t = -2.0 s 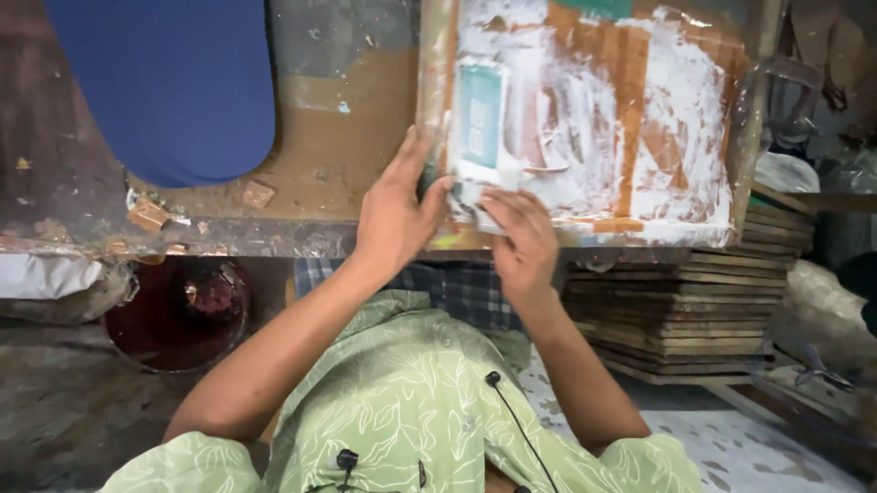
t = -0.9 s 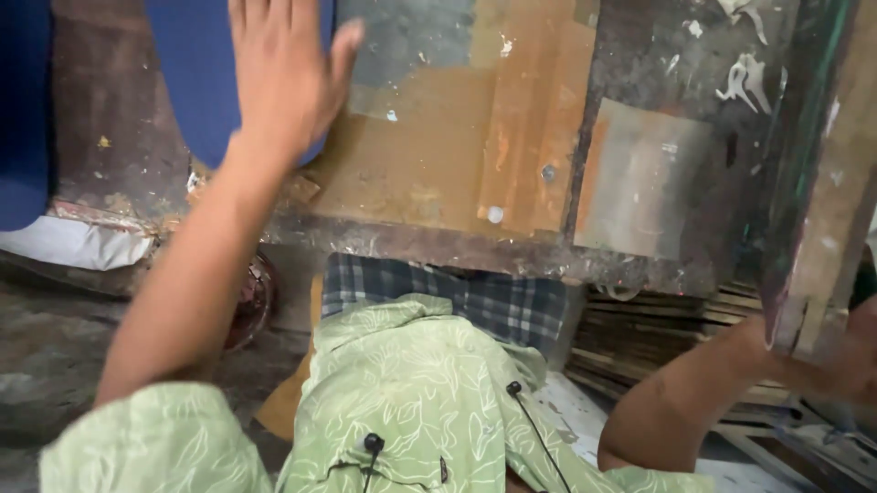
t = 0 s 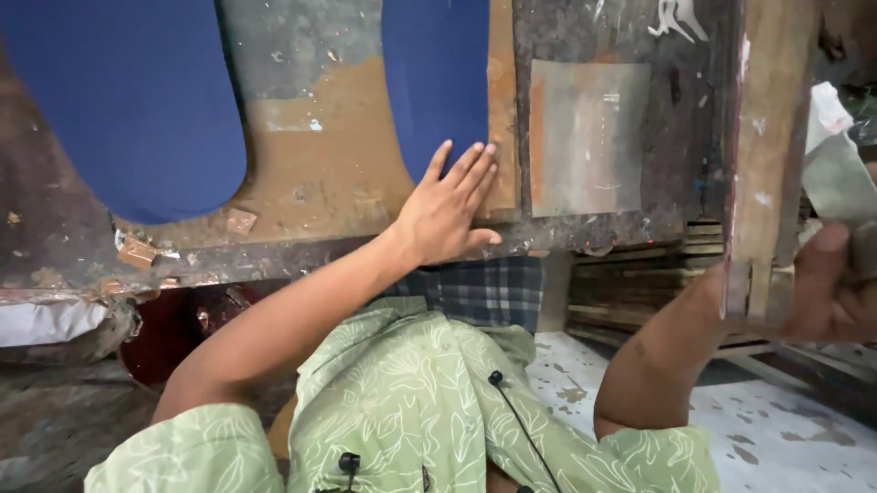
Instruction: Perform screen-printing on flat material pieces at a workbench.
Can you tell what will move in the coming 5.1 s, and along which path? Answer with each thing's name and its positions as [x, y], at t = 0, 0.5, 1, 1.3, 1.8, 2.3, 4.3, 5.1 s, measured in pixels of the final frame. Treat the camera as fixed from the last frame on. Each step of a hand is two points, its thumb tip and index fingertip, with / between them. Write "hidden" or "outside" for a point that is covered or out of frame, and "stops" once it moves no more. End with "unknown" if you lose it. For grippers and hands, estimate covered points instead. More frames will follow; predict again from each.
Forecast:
wooden screen-printing frame: [767, 130] [758, 100] [611, 72] [544, 78] [543, 74] [538, 71] [760, 58] [764, 139]
small ink-covered squeegee: [836, 157] [826, 125] [612, 170] [502, 53] [543, 176] [449, 176] hidden [828, 152]
blue insole: [436, 75] [436, 54] [422, 43] hidden hidden hidden hidden hidden
blue insole: [130, 89] [130, 89] [130, 89] [130, 89] [130, 89] [130, 89] hidden [440, 77]
left hand: [500, 238]/[491, 162] [493, 194]/[486, 126] [445, 156]/[441, 82] [368, 134]/[375, 115] [398, 139]/[380, 110] [395, 153]/[375, 131] unknown
right hand: [821, 195]/[782, 197] [839, 182]/[822, 191] [627, 171]/[635, 138] [505, 68]/[495, 34] [532, 195]/[531, 167] [476, 212]/[455, 185] [777, 203]/[775, 199] [813, 199]/[793, 168]

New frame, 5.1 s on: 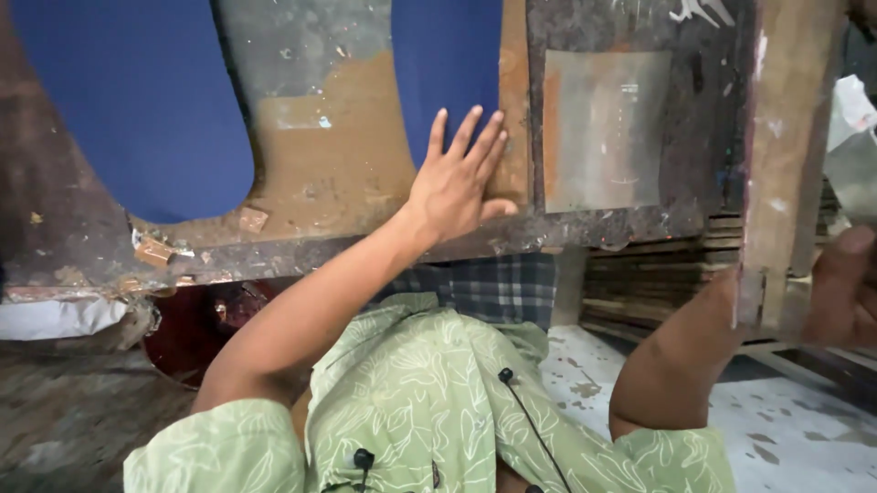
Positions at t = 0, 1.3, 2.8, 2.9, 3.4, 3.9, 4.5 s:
wooden screen-printing frame: [784, 137] [570, 68] [824, 51] [812, 60] [771, 121] [727, 124] [571, 81]
small ink-covered squeegee: [854, 151] [460, 126] hidden hidden [852, 144] [813, 127] [477, 137]
blue insole: [134, 89] [134, 89] [134, 89] [133, 69] [447, 48] [452, 68] hidden
left hand: [515, 205]/[501, 129] [424, 167]/[392, 118] outside [286, 81]/[217, 12] [518, 147]/[499, 79] [517, 230]/[509, 154] [432, 172]/[394, 129]
right hand: [835, 201]/[815, 168] [479, 153]/[461, 137] [824, 211]/[853, 185] [835, 212]/[852, 193] outside [839, 193]/[859, 166] [497, 159]/[480, 134]

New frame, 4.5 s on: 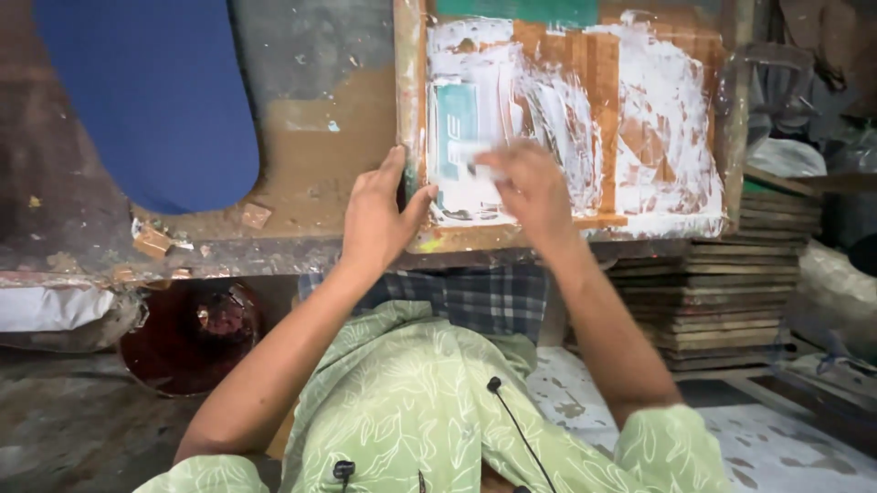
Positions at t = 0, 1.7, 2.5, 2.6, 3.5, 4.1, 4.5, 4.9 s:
wooden screen-printing frame: [569, 112] [760, 98] [761, 159] [765, 163] [571, 104] [571, 89] [677, 90] [809, 70]
small ink-covered squeegee: [477, 160] [819, 173] [840, 198] [844, 198] [478, 155] [481, 176] [762, 154] [863, 176]
blue insole: [151, 85] hidden [462, 73] [462, 84] hidden [398, 62] [398, 62] outside
right hand: [496, 182]/[481, 158] [781, 258]/[784, 271] outside [820, 273]/[804, 254] [500, 174]/[486, 151] [508, 215]/[496, 191] [738, 214]/[767, 204] [823, 276]/[844, 263]

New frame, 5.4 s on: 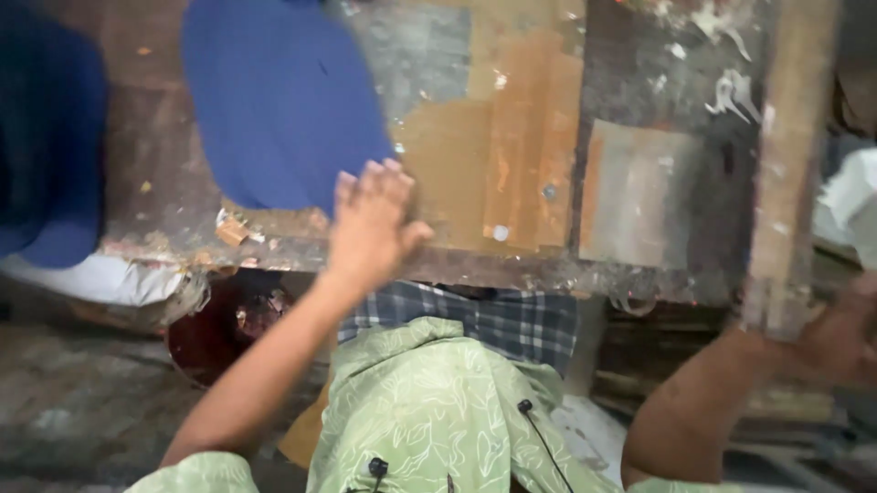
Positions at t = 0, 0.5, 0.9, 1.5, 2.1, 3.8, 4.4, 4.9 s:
wooden screen-printing frame: [792, 144] [778, 192] [696, 158] [619, 139] [617, 123] hidden [802, 217] [712, 173]
small ink-covered squeegee: [855, 208] [870, 226] [723, 220] [522, 157] [527, 204] hidden outside [748, 216]
blue insole: [295, 103] [504, 105] [515, 112] [515, 112] [515, 112] hidden hidden hidden
blue insole: hidden [250, 98] [250, 98] [250, 98] [250, 98] [250, 74] [503, 109] [522, 121]
left hand: [428, 221]/[397, 167] [545, 237]/[544, 169] [545, 243]/[547, 168] [474, 216]/[448, 173] [482, 205]/[468, 157] [343, 111]/[294, 66] [558, 223]/[547, 154] [549, 236]/[549, 162]
right hand: [864, 279]/[849, 298] outside [734, 240]/[749, 217] [537, 182]/[525, 160] [560, 240]/[544, 215] unknown

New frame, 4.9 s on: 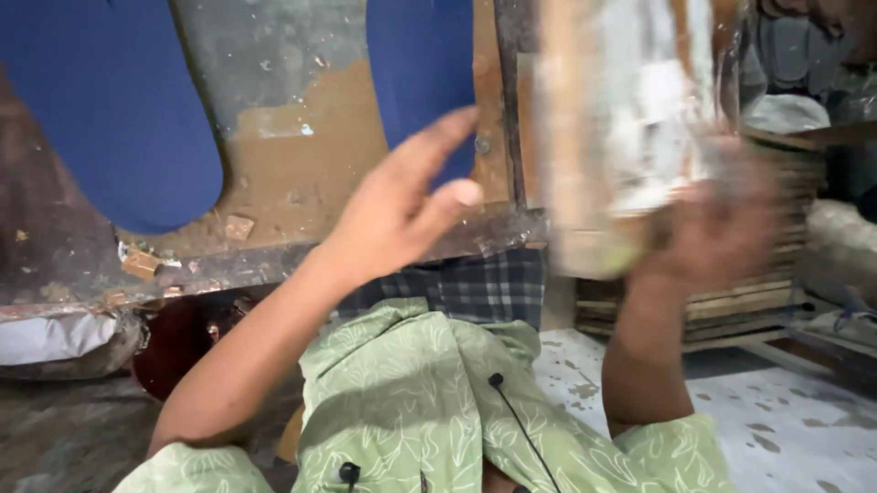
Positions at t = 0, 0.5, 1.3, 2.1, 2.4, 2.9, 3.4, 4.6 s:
wooden screen-printing frame: [637, 103] [540, 78] [540, 65] [740, 68] [742, 52] [703, 97] [717, 125] [545, 69]
small ink-covered squeegee: [678, 144] [473, 179] [465, 157] [808, 164] [812, 141] [789, 130] [803, 136] [446, 188]
blue insole: [107, 103] [107, 103] [107, 103] [107, 103] [107, 103] [403, 43] [424, 73] hidden
left hand: [473, 200]/[464, 117] [410, 177]/[368, 138] [415, 176]/[400, 128] unknown
right hand: [697, 172]/[707, 146] [479, 186]/[466, 162] [504, 203]/[484, 173] [812, 224]/[843, 201] [781, 220]/[790, 233] [806, 185]/[831, 149] [813, 194]/[834, 164] [468, 216]/[446, 188]

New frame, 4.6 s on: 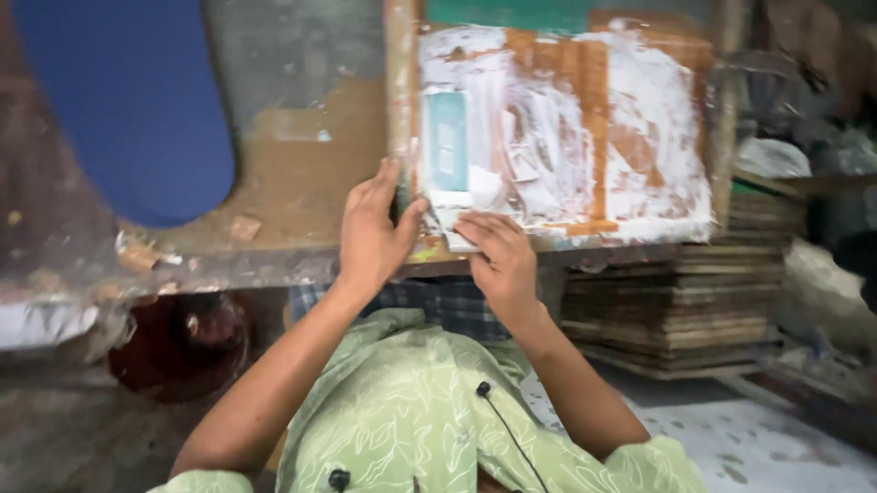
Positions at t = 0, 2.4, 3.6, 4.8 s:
wooden screen-printing frame: [562, 116] hidden [544, 120] [732, 112]
small ink-covered squeegee: [459, 219] hidden [444, 204] [797, 198]
blue insole: [130, 96] [430, 117] hidden outside
left hand: [421, 206]/[393, 161] [482, 280]/[474, 206] [401, 212]/[372, 165] unknown

